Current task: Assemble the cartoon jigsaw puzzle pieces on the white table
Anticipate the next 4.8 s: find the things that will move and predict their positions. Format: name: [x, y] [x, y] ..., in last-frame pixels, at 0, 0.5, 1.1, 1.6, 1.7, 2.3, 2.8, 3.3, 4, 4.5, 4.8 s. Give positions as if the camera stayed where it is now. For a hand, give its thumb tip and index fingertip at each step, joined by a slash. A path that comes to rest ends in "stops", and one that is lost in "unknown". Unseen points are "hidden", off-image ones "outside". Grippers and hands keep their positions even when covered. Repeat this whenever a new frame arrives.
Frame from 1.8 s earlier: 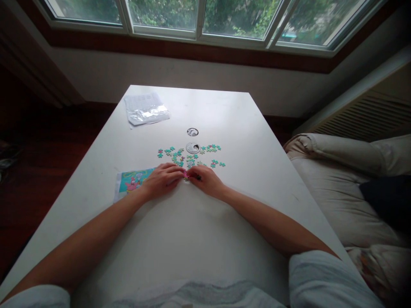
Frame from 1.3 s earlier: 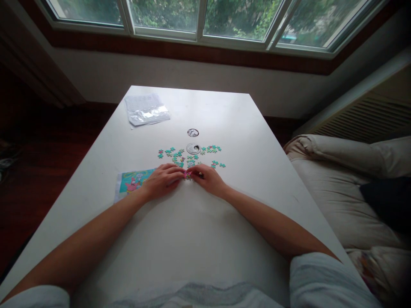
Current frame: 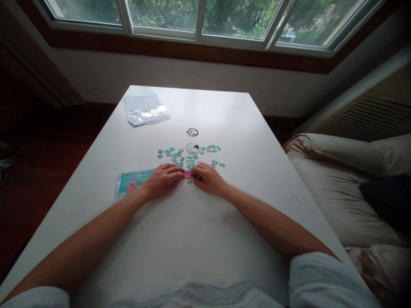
right hand: [195, 179]/[192, 179] [192, 183]/[191, 179] [194, 179]/[194, 181] [198, 180]/[191, 182] [198, 180]/[190, 182] [198, 180]/[193, 182] [199, 180]/[192, 180] [214, 164]/[218, 165] [210, 167]/[207, 163] [211, 163]/[209, 162] [212, 163]/[206, 160]

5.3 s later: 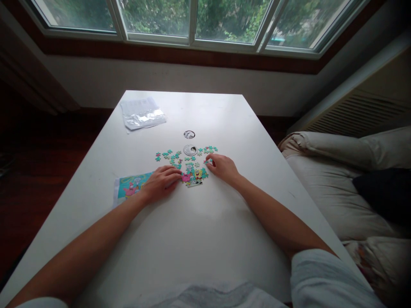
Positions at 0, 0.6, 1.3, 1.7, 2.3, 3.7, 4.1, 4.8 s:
small teal puzzle piece: [209, 162] [209, 162] [208, 163] [206, 165] [186, 176] hidden hidden hidden
left hand: [177, 182]/[185, 179] [177, 182]/[185, 179] [174, 177]/[179, 176] [174, 177]/[179, 177] [183, 180]/[185, 179] [172, 174]/[173, 176] stops
right hand: [209, 164]/[207, 161] [209, 165]/[207, 163] [208, 166]/[205, 165] [208, 168]/[209, 167] [188, 177]/[191, 175] [187, 181]/[185, 178] stops

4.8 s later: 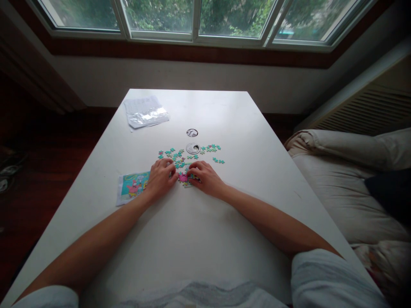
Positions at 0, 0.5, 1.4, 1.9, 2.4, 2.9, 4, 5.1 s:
partly assembled cartoon puzzle: [189, 179] [189, 179] [189, 179] [189, 179] [189, 179] [189, 179] [188, 183] [190, 188]
teal and pink puzzle piece: hidden hidden hidden hidden [177, 176] [176, 175] [173, 173] [171, 182]
left hand: [177, 173]/[175, 175] [176, 173]/[175, 174] [176, 177]/[179, 173] [177, 177]/[179, 174] [177, 177]/[179, 174] [176, 177]/[179, 174] [174, 173]/[178, 172] [168, 169]/[169, 169]

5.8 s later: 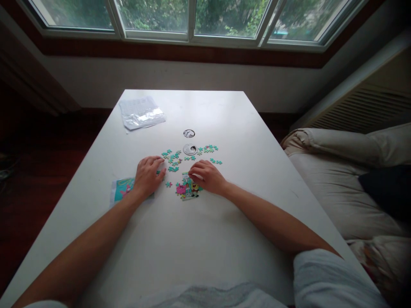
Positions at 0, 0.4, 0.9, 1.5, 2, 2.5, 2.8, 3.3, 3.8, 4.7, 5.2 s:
small teal puzzle piece: [207, 151] [207, 151] [207, 147] [187, 154] [184, 165] [184, 175] [184, 176] [184, 176] [184, 176] hidden hidden
left hand: [165, 168]/[165, 161] [180, 186]/[185, 184] [195, 216]/[199, 214] [193, 209]/[199, 202] [195, 214]/[200, 206] [194, 212]/[200, 204] [193, 212]/[200, 204] [193, 212]/[200, 204] [193, 212]/[200, 204] [176, 181]/[178, 180] [170, 184]/[170, 183]
right hand: [191, 175]/[190, 177] [210, 146]/[206, 145] [207, 147]/[207, 146] [195, 158]/[189, 156] [189, 165]/[190, 162] [188, 175]/[186, 174] [188, 176]/[186, 176] [188, 176]/[187, 176] [186, 177]/[186, 175] [186, 176]/[187, 174] [187, 172]/[187, 173]

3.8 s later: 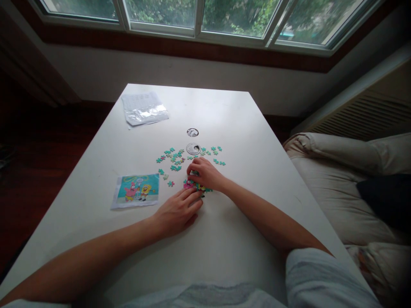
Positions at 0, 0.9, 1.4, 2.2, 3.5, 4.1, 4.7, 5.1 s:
teal and pink puzzle piece: [171, 183] [171, 182] [171, 181] [171, 182] [177, 178] [181, 180] stops
left hand: [195, 213]/[202, 206] [179, 181]/[181, 179] [172, 183]/[172, 182] [171, 186]/[173, 183] [178, 179]/[180, 177] [180, 181]/[181, 183] [175, 183]/[182, 185] [176, 185]/[183, 187]
right hand: [189, 177]/[189, 175] [188, 176]/[189, 174] [190, 172]/[189, 173] [190, 171]/[190, 172] [186, 175]/[186, 177] [189, 173]/[187, 175] [197, 165]/[193, 166] [197, 166]/[193, 166]

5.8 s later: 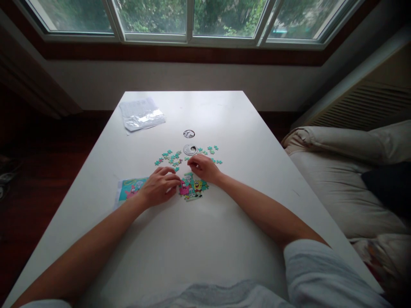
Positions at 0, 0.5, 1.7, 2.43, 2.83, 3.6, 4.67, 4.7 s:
teal and pink puzzle piece: [179, 183] [168, 180] hidden hidden hidden hidden hidden hidden
multicolored puzzle piece: [179, 161] [179, 161] [184, 165] [182, 171] [180, 176] [179, 188] stops
left hand: [175, 187]/[183, 186] [163, 166]/[166, 161] [177, 176]/[182, 171] [178, 176]/[180, 174] [178, 176]/[178, 177] [181, 193]/[185, 191] [177, 193]/[182, 189] [177, 193]/[182, 189]
right hand: [194, 166]/[190, 167] [194, 167]/[190, 167] [188, 166]/[184, 166] [187, 172]/[188, 172] [183, 178]/[184, 178] [190, 165]/[189, 167] stops

